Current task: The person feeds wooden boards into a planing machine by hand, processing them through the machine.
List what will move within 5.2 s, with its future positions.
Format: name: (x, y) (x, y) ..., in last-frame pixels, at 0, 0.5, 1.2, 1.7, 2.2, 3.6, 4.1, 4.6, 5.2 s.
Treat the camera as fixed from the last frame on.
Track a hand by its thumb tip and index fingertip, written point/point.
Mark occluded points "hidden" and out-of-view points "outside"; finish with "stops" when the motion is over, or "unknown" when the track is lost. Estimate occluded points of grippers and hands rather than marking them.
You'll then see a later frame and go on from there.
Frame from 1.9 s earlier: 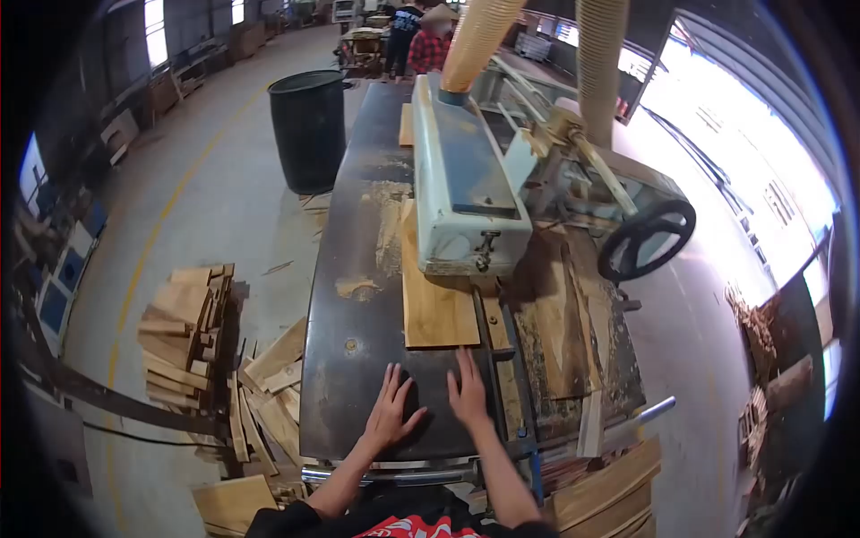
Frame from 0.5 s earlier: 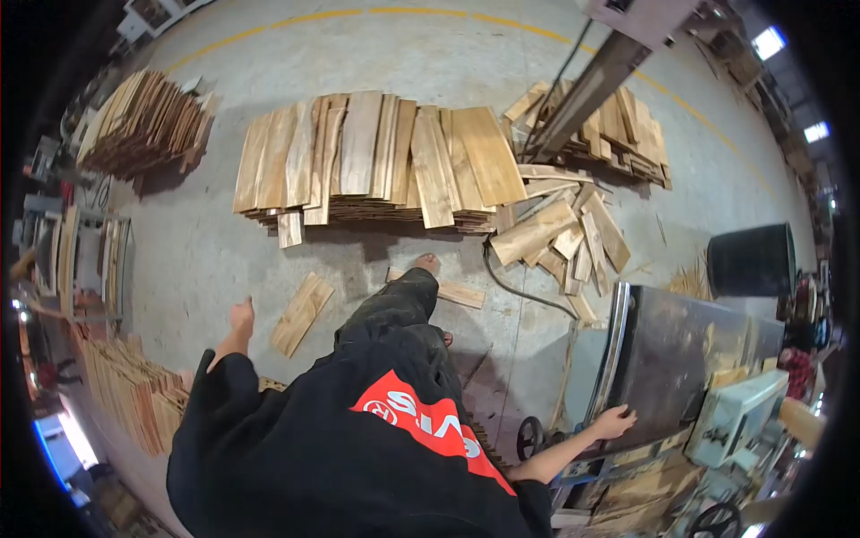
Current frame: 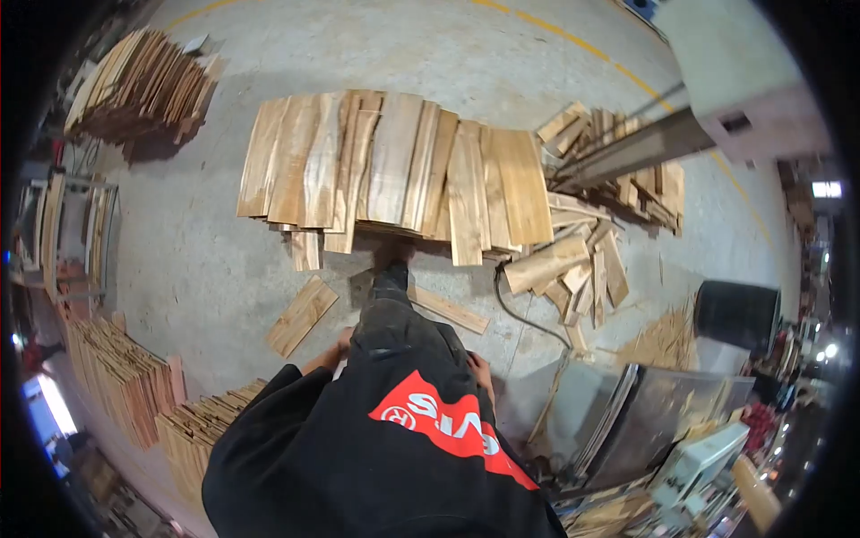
pale grained wooden board: (322, 161) (322, 161) (322, 149) (325, 143) (380, 154) (345, 147) (352, 144) (356, 148) (377, 133)
narrow wooden offcut: (352, 175) (352, 175) (352, 175) (352, 175) (352, 175) (386, 173) (481, 198) (576, 226) hidden
left hand: (356, 327)/(353, 338) (302, 252)/(313, 264) (300, 204)/(310, 229) (319, 200)/(317, 206) (370, 206)/(375, 207) (404, 215)/(403, 216) (364, 211)/(374, 220) (359, 215)/(356, 224) (392, 222)/(384, 192)
right hand: (464, 355)/(463, 349) (480, 287)/(479, 291) (493, 281)/(493, 287) (484, 282)/(488, 287) (427, 188)/(403, 205) (403, 190)/(407, 207) (485, 210)/(478, 221) (573, 260)/(574, 269) (396, 186)/(408, 192)

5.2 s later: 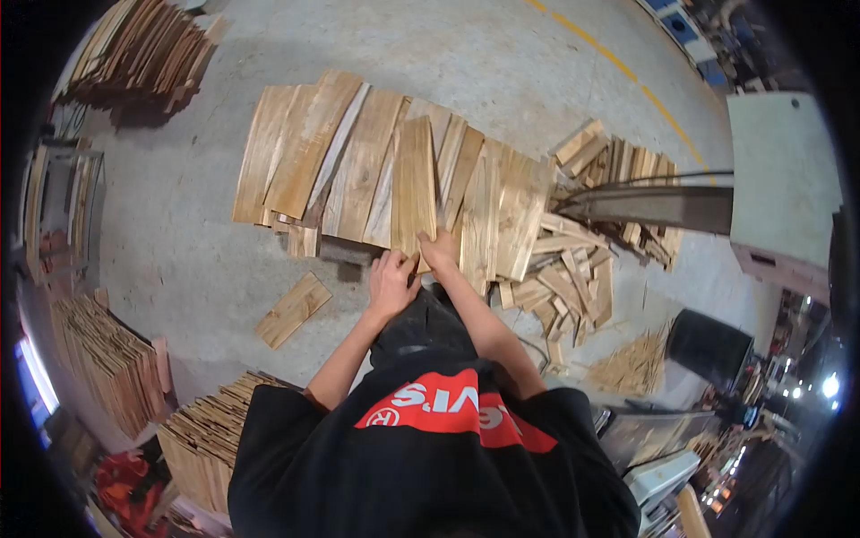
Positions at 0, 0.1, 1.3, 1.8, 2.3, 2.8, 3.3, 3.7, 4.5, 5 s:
pale grained wooden board: (414, 186) (423, 192) (596, 513) (595, 507) (603, 509) (618, 501) (621, 488) (623, 491) hidden hidden
left hand: (417, 281)/(412, 249) (421, 287)/(415, 248) (518, 382)/(522, 363) (592, 443)/(602, 442) (613, 444)/(628, 432) (613, 441)/(628, 433) (610, 450)/(628, 433) (476, 361)/(455, 348) (423, 348)/(411, 355) (416, 328)/(391, 340)
right hand: (420, 230)/(429, 233) (428, 231)/(438, 232) (572, 481)/(574, 495) (566, 474)/(574, 483) (575, 482)/(580, 488) (595, 477)/(600, 482) (609, 469)/(609, 475) (618, 481)/(620, 477) (483, 339)/(485, 333) (477, 249)/(495, 246)

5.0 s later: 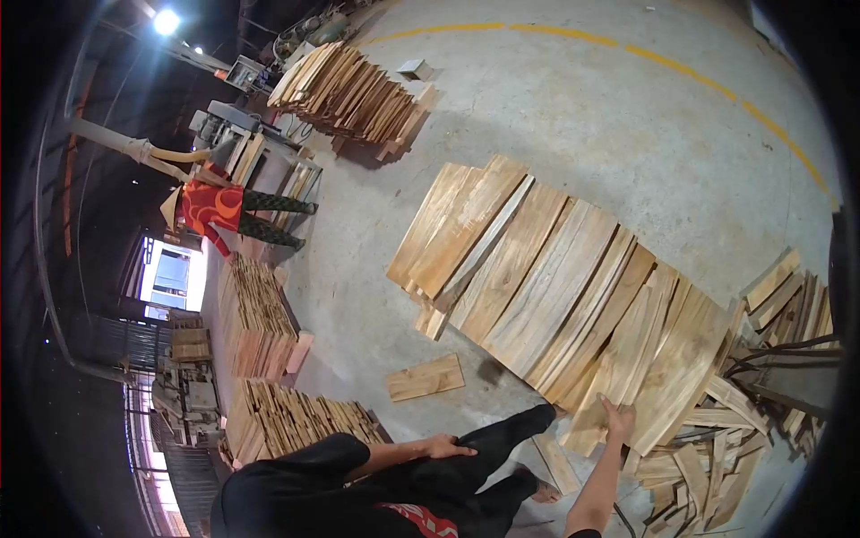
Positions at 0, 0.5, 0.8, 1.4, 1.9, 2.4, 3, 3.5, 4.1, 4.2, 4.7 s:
narrow wavy-grained wooden board: (621, 360) (612, 359) (610, 357) (610, 375) (573, 486) outside hidden hidden hidden hidden hidden
light straight-grained wooden board: hidden hidden hidden hidden (605, 480) outside hidden hidden hidden hidden hidden
wide knotted wooden board: (645, 370) (640, 364) (638, 362) (630, 375) (560, 434) (616, 489) outside outside outside stops
left hand: (477, 453)/(458, 450) (479, 451)/(462, 450) (476, 451)/(459, 450) (491, 439)/(476, 440) (550, 416)/(566, 434) (627, 515)/(631, 494) outside unknown
right hand: (603, 400)/(630, 403) (584, 393)/(611, 407) (586, 397)/(602, 404) (584, 422)/(606, 416) (565, 507)/(562, 494) outside outside outside unknown

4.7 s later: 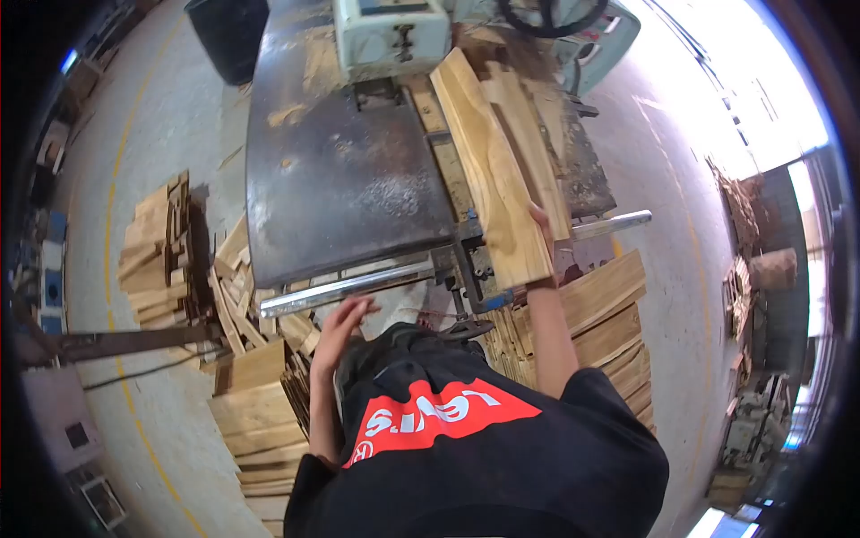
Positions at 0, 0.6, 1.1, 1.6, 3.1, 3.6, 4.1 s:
narrow wavy-grained wooden board: (489, 168) (360, 235) (381, 206) (397, 164) (383, 112) (384, 95) hidden
light straight-grained wooden board: (529, 148) (529, 148) (529, 148) (529, 148) (529, 148) (519, 135) (520, 174)
left hand: (362, 304)/(372, 299) (346, 236)/(359, 232) (410, 283)/(384, 230) (402, 232)/(400, 201) (393, 233)/(359, 195) (388, 222)/(357, 191) (380, 224)/(356, 197)
right hand: (534, 205)/(494, 193) (402, 305)/(413, 265) (422, 271)/(428, 240) (406, 254)/(420, 218) (370, 103)/(382, 97) (513, 188)/(555, 173) (551, 198)/(496, 187)

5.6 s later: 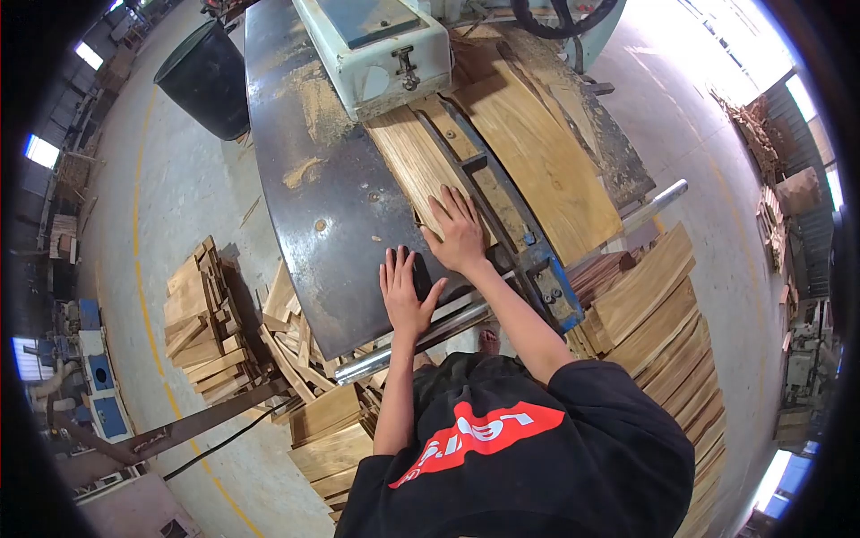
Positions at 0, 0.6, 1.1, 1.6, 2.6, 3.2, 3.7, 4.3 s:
light straight-grained wooden board: (419, 168) (400, 144) (405, 142) hidden hidden hidden hidden hidden
wide knotted wooden board: (540, 161) (540, 161) (546, 163) (549, 163) (388, 383) (430, 317) (418, 246) (361, 164)
left hand: (442, 279)/(413, 252) (442, 272)/(417, 251) (439, 270)/(417, 252) (433, 270)/(416, 254) (427, 400)/(381, 368) (456, 360)/(416, 314) (457, 317)/(414, 261) (418, 242)/(373, 193)
right hand: (425, 228)/(431, 196) (395, 168)/(399, 151) (540, 201)/(581, 165) (570, 165)/(599, 170) (419, 315)/(420, 295) (464, 282)/(468, 257) (456, 260)/(454, 239) (417, 182)/(418, 175)

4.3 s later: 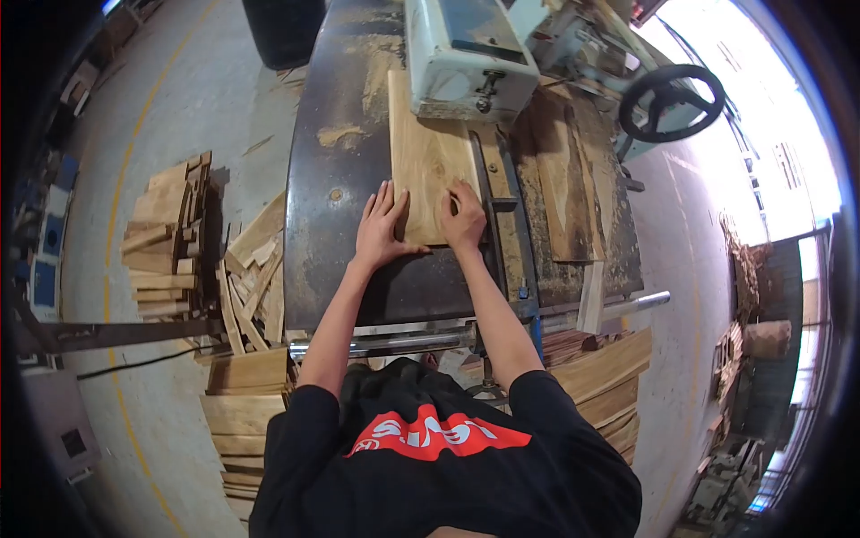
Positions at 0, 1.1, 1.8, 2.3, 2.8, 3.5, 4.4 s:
wide knotted wooden board: (430, 164) (361, 258) hidden hidden hidden hidden hidden
stack of grey and tan boards: hidden (272, 520) (269, 520) (267, 515) (270, 509) (276, 503) (293, 493)
left hand: (425, 253)/(404, 189) (408, 501)/(423, 501) (314, 515)/(322, 505) (317, 513)/(324, 501) (321, 501)/(330, 492) (340, 516)/(337, 503) (350, 517)/(351, 504)
right hand: (448, 198)/(452, 192) (368, 406)/(368, 400) (326, 459)/(332, 448) (228, 502)/(218, 486) (233, 502)/(232, 481) (239, 479)/(243, 457) (257, 450)/(264, 437)

